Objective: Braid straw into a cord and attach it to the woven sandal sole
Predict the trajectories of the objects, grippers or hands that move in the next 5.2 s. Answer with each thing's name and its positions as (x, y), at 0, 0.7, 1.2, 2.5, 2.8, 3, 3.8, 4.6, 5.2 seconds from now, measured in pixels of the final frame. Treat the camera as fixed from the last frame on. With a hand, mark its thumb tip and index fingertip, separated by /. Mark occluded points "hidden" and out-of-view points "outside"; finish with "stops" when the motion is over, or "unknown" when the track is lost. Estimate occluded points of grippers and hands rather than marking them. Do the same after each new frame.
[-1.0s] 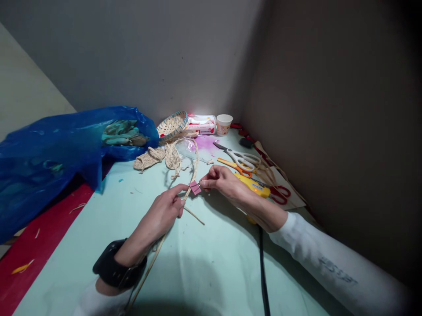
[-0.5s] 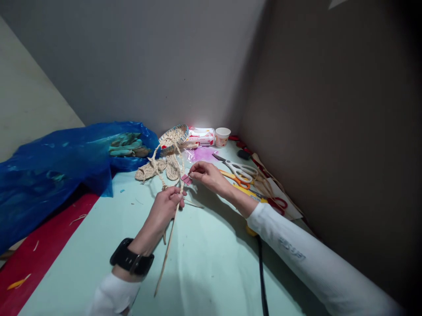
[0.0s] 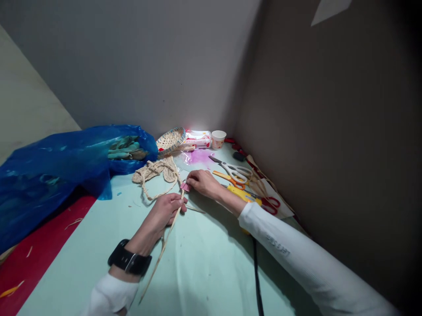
short folded straw strip: (258, 183) (253, 181) hidden (242, 177) (227, 192) (206, 196) (196, 205) (251, 159) (251, 159)
long straight straw strip: hidden hidden hidden hidden hidden hidden hidden (275, 188) (264, 176)
left hand: (189, 200)/(187, 204) (192, 201)/(187, 214) (193, 201)/(187, 214) (192, 201)/(187, 213) (191, 202)/(186, 206) (189, 205)/(186, 199) (198, 210)/(191, 213) (193, 206)/(192, 207) (192, 207)/(192, 207)
right hand: (188, 181)/(186, 185) (256, 174)/(254, 179) unknown

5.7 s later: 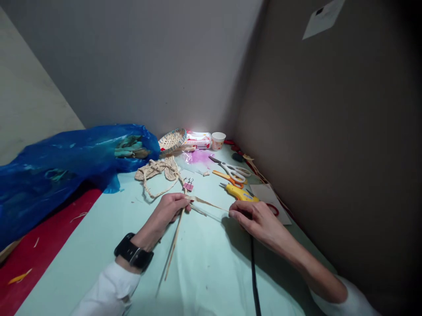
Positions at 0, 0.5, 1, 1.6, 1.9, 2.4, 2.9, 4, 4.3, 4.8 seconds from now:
long straight straw strip: (214, 207) (217, 212) (215, 220) (226, 224) (226, 223) (215, 218) (210, 223) (226, 219) (196, 199) (194, 200)
right hand: (231, 211)/(234, 221) (237, 214)/(238, 220) (198, 201)/(197, 206) (205, 199)/(199, 201) (203, 198)/(198, 189) (196, 201)/(195, 195) (198, 206)/(194, 204) (198, 192)/(199, 200) (198, 198)/(193, 200) (194, 198)/(192, 202)

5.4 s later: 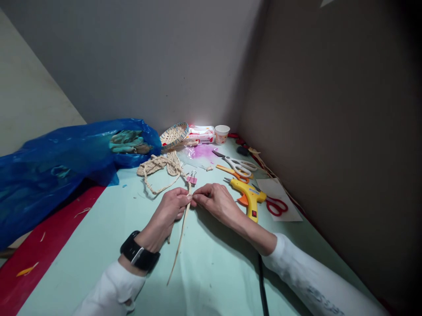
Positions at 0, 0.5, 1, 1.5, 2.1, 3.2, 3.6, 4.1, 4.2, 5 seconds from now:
long straight straw strip: (196, 202) (225, 251) (219, 257) (234, 250) (224, 260) (211, 253) (214, 250) (233, 245) (232, 246) (213, 259)
right hand: (196, 197)/(193, 205) (192, 198)/(193, 203) (197, 200)/(193, 206) (198, 198)/(197, 205) (198, 199)/(197, 205) (197, 200)/(194, 204) (200, 199)/(197, 203) (201, 197)/(195, 203) (201, 196)/(195, 202) (198, 206)/(191, 187)

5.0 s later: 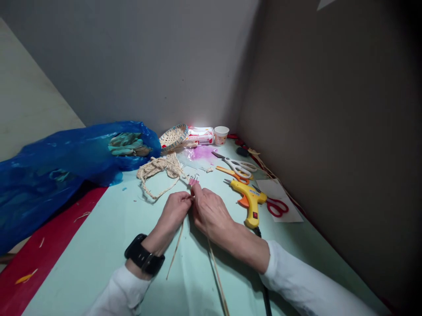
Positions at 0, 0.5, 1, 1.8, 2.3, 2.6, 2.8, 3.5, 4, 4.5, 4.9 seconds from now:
long straight straw strip: (214, 262) (205, 269) (162, 257) (157, 292) (163, 270) (166, 259) (166, 252) (156, 296) (165, 269) (189, 205) (185, 206)
left hand: (194, 202)/(192, 206) (195, 202)/(189, 206) (197, 199)/(193, 204) (192, 202)/(194, 211) (198, 208)/(198, 217) (197, 196)/(196, 198) (201, 199)/(199, 200) (198, 203)/(193, 210) (200, 203)/(197, 204) unknown
right hand: (199, 208)/(192, 189) (193, 209)/(190, 190) (193, 202)/(195, 206) (200, 202)/(203, 213) (196, 201)/(193, 208) (197, 201)/(193, 209) (197, 201)/(191, 209) (204, 215)/(198, 215) (194, 226)/(193, 223) (198, 207)/(195, 212) (197, 205)/(195, 216)

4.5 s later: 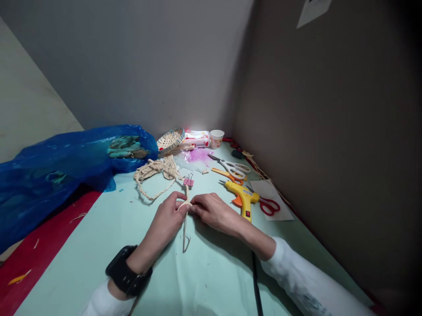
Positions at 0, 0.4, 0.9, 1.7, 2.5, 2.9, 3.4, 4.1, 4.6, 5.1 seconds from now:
long straight straw strip: (184, 205) (181, 206) (187, 206) (216, 254) (238, 286) (233, 267) (227, 246) (241, 273) (227, 256) hidden
right hand: (193, 207)/(190, 212) (192, 204)/(190, 215) (193, 202)/(191, 214) (189, 202)/(191, 213) (200, 215)/(193, 215) (193, 223)/(188, 222) (191, 201)/(190, 209) (195, 209)/(205, 217) (192, 205)/(191, 215) (198, 213)/(197, 222)

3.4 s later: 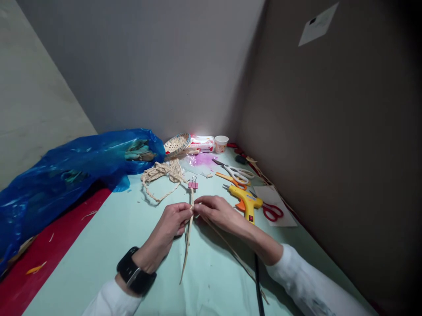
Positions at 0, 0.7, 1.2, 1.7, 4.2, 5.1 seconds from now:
long straight straw strip: (231, 248) (244, 275) (230, 258) hidden hidden hidden
long curved straw strip: hidden hidden hidden hidden (273, 177) (260, 166)
left hand: (195, 211)/(192, 217) (195, 216)/(197, 229) (196, 204)/(195, 214) (200, 207)/(195, 213) (202, 200)/(196, 206) (202, 210)/(192, 219)
right hand: (197, 203)/(195, 210) (200, 211)/(209, 220) (197, 206)/(196, 217) (203, 216)/(202, 223) unknown

